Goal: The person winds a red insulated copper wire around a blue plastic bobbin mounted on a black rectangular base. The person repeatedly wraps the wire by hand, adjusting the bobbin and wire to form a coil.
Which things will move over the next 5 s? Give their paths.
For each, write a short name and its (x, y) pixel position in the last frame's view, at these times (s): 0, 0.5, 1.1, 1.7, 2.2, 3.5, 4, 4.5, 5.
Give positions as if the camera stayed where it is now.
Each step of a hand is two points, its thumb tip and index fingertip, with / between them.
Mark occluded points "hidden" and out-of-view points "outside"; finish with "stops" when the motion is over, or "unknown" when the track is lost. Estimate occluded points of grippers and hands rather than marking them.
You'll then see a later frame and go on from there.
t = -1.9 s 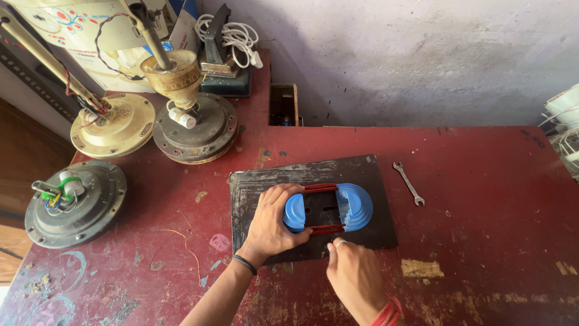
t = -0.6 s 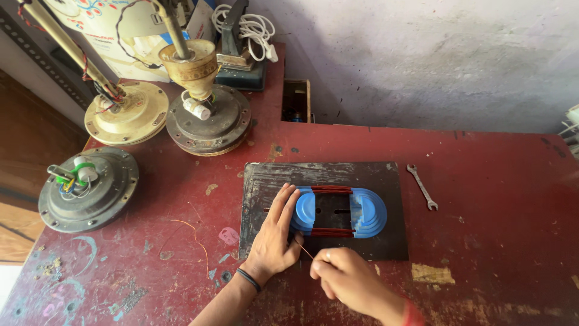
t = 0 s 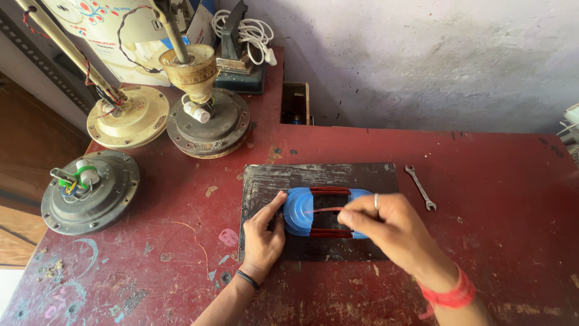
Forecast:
blue plastic bobbin: (326, 212) (332, 210) (332, 216) (338, 215) (340, 215) (341, 210) (340, 210) stops
red insulated copper wire: (327, 210) (328, 188) (329, 194) (332, 194) (335, 193) (330, 231) stops
left hand: (280, 215)/(283, 193) (279, 200)/(274, 185) (281, 200)/(279, 192) (322, 244)/(301, 185) (324, 240)/(304, 187) (332, 242)/(295, 184) (323, 234)/(297, 189) (301, 234)/(296, 191) (283, 228)/(288, 190)
right hand: (344, 215)/(342, 225) (337, 165)/(343, 162) (348, 181)/(352, 180) (371, 182)/(373, 181) (384, 185)/(386, 189) (320, 254)/(328, 237) (278, 289)/(291, 293) (335, 271)/(333, 283) (357, 234)/(344, 246)

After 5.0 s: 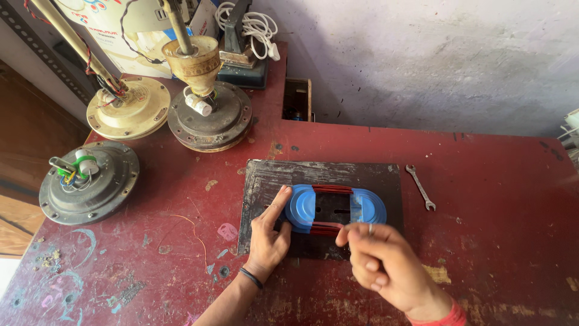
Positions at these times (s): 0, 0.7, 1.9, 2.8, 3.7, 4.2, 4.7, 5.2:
blue plastic bobbin: (336, 210) (331, 210) (339, 210) (341, 213) (340, 198) stops
black rectangular base: (323, 210) (323, 210) (323, 210) (324, 211) (327, 197) stops
red insulated copper wire: (327, 226) (327, 187) (332, 190) (332, 235) (336, 221) stops
left hand: (282, 225)/(288, 187) (280, 202)/(284, 187) (308, 235)/(301, 185) (320, 236)/(300, 184) (315, 224)/(306, 174) (314, 225)/(306, 174) (313, 223)/(305, 174) (328, 237)/(300, 173)
right hand: (356, 233)/(343, 244) (329, 169)/(331, 165) (374, 190)/(373, 186) (379, 239)/(382, 229) (379, 226)/(382, 216) (366, 233)/(369, 226) (336, 241)/(342, 231) (294, 254)/(300, 236)

